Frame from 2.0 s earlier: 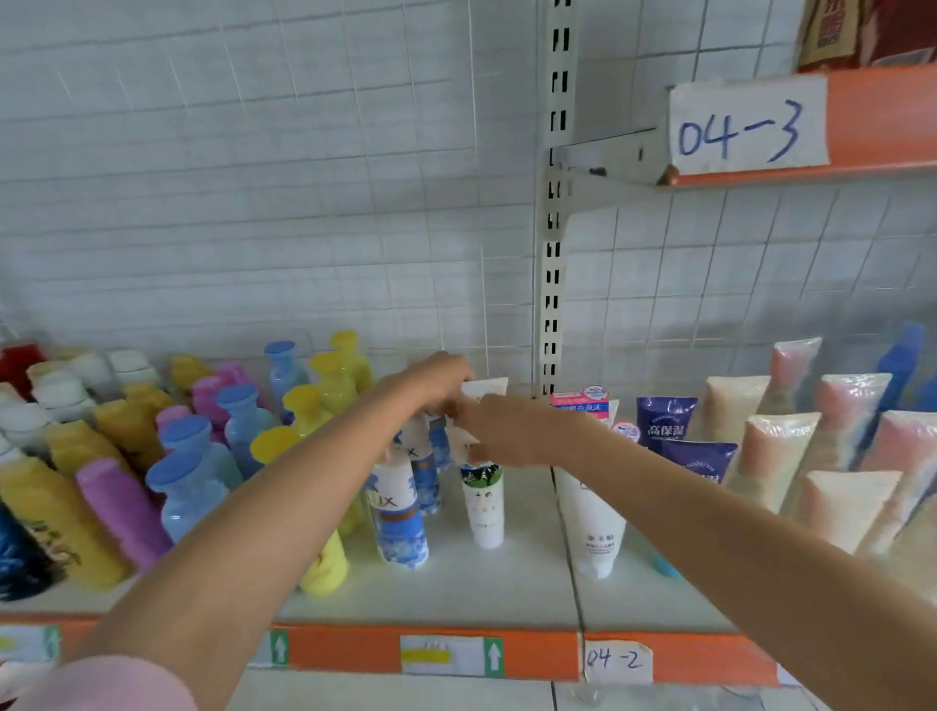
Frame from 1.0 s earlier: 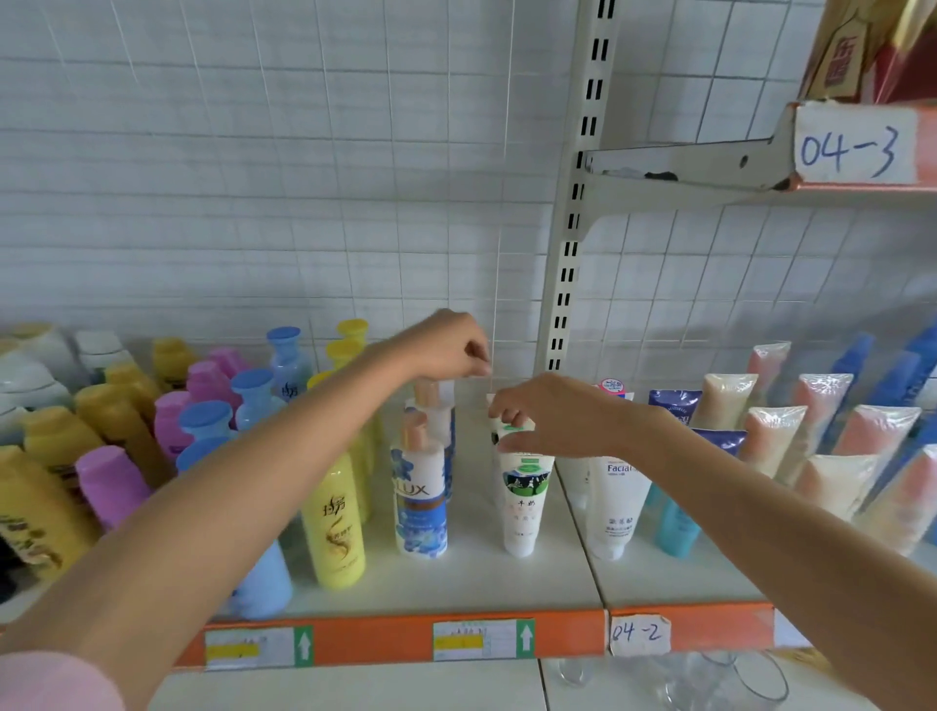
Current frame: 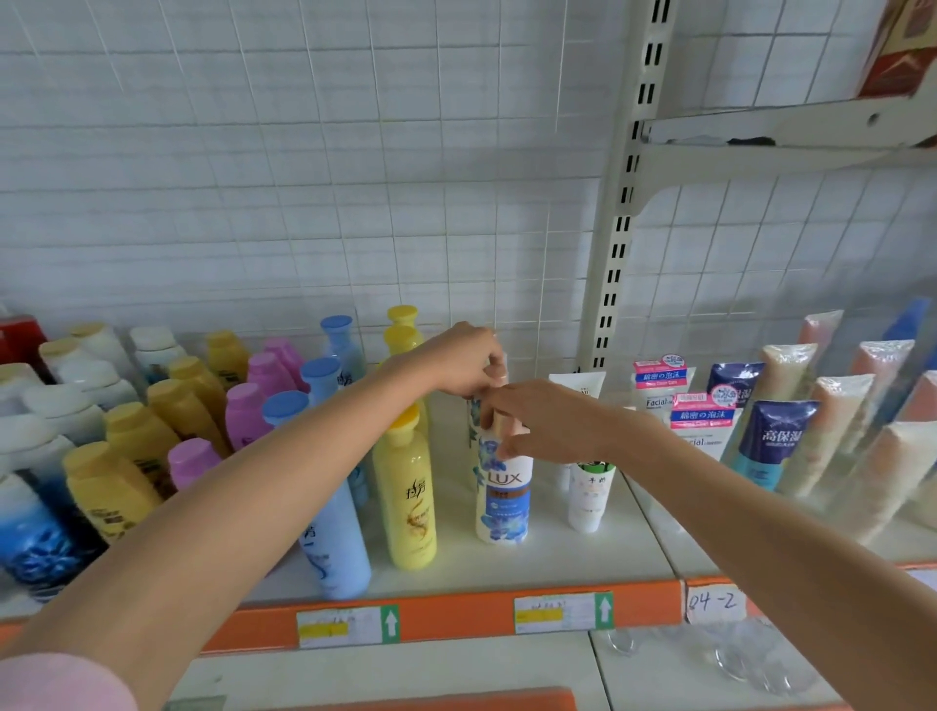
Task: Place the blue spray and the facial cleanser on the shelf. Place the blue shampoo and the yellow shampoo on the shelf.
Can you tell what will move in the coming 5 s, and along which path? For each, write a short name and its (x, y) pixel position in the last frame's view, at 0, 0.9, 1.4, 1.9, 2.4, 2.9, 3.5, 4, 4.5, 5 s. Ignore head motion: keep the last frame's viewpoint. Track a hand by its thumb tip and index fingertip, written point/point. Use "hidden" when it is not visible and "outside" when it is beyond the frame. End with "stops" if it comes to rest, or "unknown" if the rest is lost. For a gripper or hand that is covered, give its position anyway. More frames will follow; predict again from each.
light blue shampoo bottle: (290, 410) (290, 410) (290, 410) (279, 470) (275, 473) (289, 461) (284, 456) (286, 459) (292, 454) (298, 450)
left hand: (496, 374)/(500, 375) (343, 357)/(345, 354) (331, 397)/(328, 384) (302, 413)/(307, 389) (303, 413)/(306, 395) (307, 406)/(309, 377) (320, 371)/(264, 377) (328, 381)/(270, 384) (329, 382)/(292, 384) (334, 389)/(315, 372)
right hand: (494, 449)/(481, 424) (403, 410)/(386, 383) (373, 443)/(356, 403) (295, 390)/(295, 372) (303, 367)/(319, 353) (334, 319)/(334, 310) (290, 414)/(288, 399) (291, 458)/(308, 442) (287, 460)/(290, 432) (287, 470)/(293, 438)

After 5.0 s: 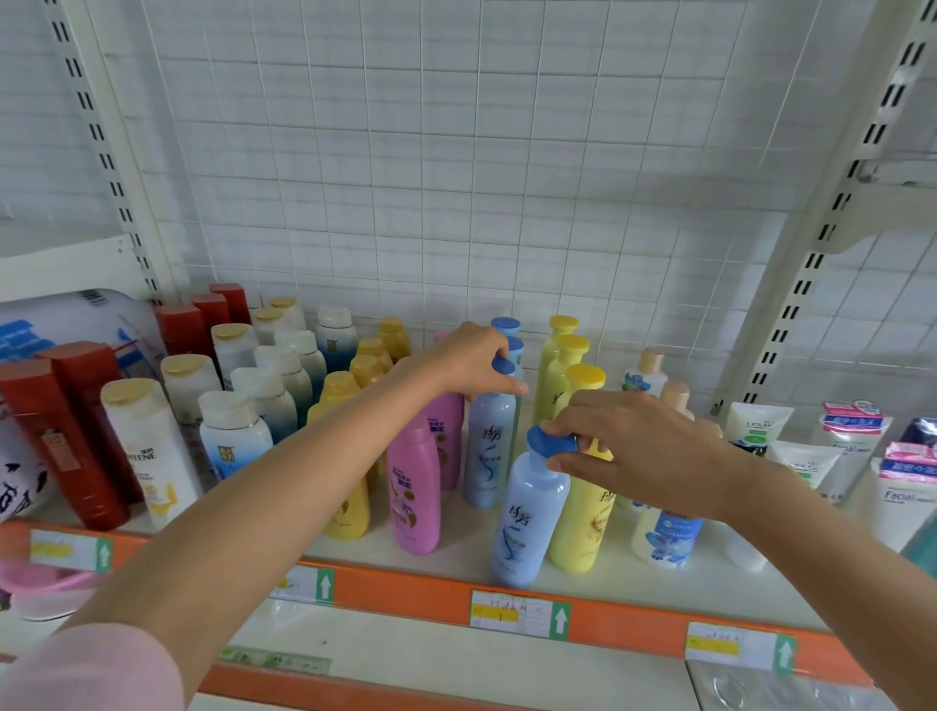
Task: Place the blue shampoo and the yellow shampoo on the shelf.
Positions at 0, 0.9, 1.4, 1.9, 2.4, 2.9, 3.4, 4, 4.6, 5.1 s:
light blue shampoo bottle: (531, 509) (521, 502) (505, 486) (496, 483) stops
light blue shampoo bottle: (490, 437) (493, 434) (483, 432) (483, 423) (472, 381) stops
left hand: (526, 385)/(499, 367) (518, 380)/(519, 374) (516, 373)/(509, 381) (504, 374)/(518, 363) (417, 373)/(429, 353) (426, 385)/(446, 371) (417, 387)/(446, 369) (326, 391)/(358, 380) (339, 355)/(344, 358) (333, 354)/(344, 351)
right hand: (538, 452)/(527, 424) (508, 463)/(522, 420) (492, 425)/(483, 395) (495, 425)/(479, 399) (408, 428)/(410, 392) (415, 438)/(399, 413) (418, 435)/(396, 413) (299, 435)/(305, 388) (360, 332)/(368, 318) (365, 346)/(373, 345)

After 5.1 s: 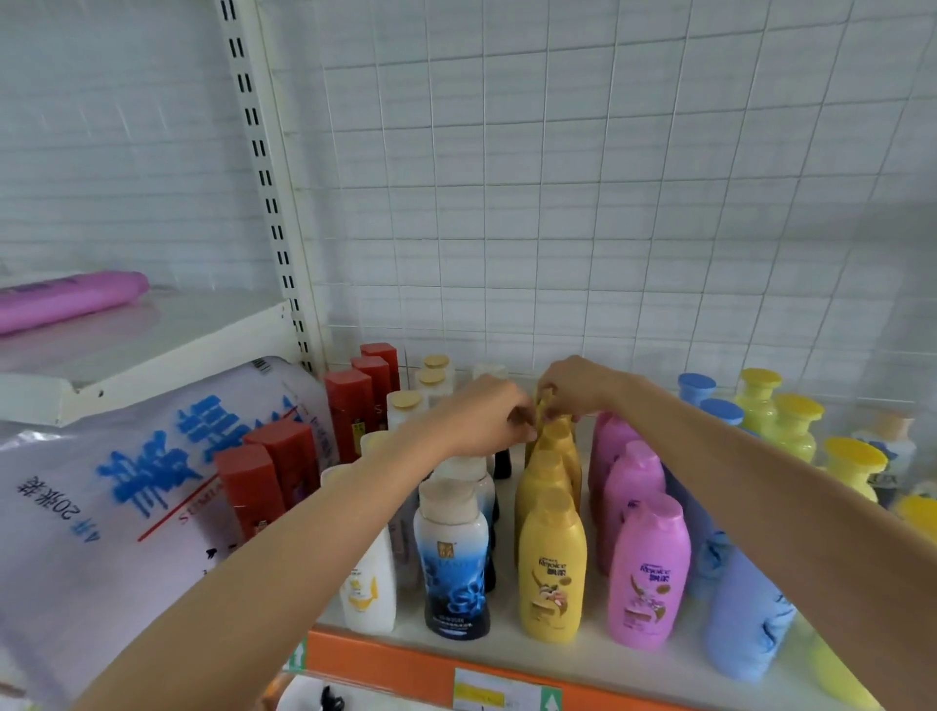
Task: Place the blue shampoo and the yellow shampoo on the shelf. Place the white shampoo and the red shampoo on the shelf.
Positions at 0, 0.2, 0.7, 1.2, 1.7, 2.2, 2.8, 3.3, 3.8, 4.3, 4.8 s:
yellow shampoo bottle: (553, 410) (559, 402) (550, 390) stops
white and blue shampoo bottle: (492, 378) (492, 378) (492, 378) (492, 378) (492, 378) (492, 378) (482, 397) (498, 403) (491, 390) (487, 381) (487, 381)
left hand: (537, 428)/(539, 422) (558, 444)/(568, 420) (552, 445)/(542, 434) (493, 415)/(506, 398) (409, 409)/(421, 403) (404, 452)/(413, 431) (403, 453)/(413, 424) (446, 420)/(458, 399) (475, 438)/(487, 408) (476, 426)/(474, 433) (409, 425)/(424, 408)
right hand: (545, 412)/(549, 409) (557, 398)/(545, 389) (568, 448)/(562, 449) (540, 470)/(526, 443) (522, 536)/(509, 485) (517, 509)/(508, 476) (462, 412)/(469, 397) (485, 399)/(498, 393) (479, 393)/(486, 375) (458, 449)/(457, 440) (457, 461)/(451, 424)

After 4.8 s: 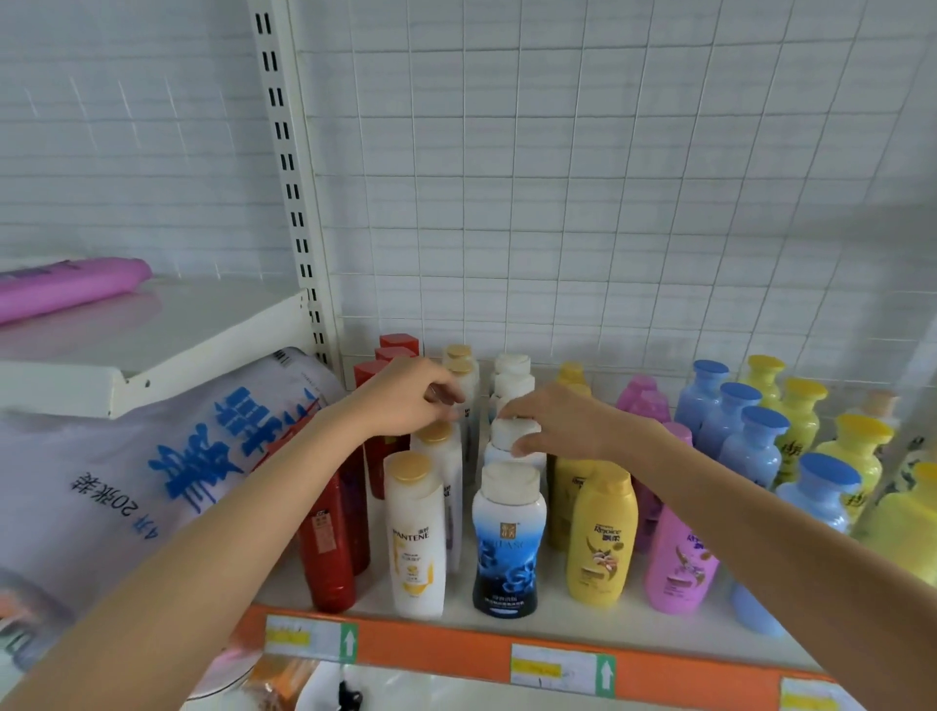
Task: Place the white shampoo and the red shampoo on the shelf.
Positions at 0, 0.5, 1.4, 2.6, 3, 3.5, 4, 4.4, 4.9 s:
red shampoo bottle: (324, 535) (324, 535) (324, 535) (324, 535) (324, 535) (324, 535) (300, 527) (295, 529) (312, 512)
red shampoo bottle: (353, 498) (353, 498) (353, 498) (353, 498) (353, 498) (349, 492) (346, 473) (348, 465) (371, 458)
left hand: (457, 411)/(468, 396) (466, 449)/(469, 413) (450, 388)/(436, 388) (425, 384)/(430, 370) (382, 389)/(382, 383) (368, 446)/(363, 423) (337, 438)/(319, 423) (312, 476)/(310, 432) (333, 462)/(340, 418)
right hand: (506, 445)/(492, 410) (500, 499)/(484, 454) (477, 367)/(472, 356) (461, 351)/(454, 344) (405, 418)/(403, 402) (395, 487)/(391, 444) (342, 434)/(339, 422) (349, 440)/(351, 409) (359, 426)/(356, 393)

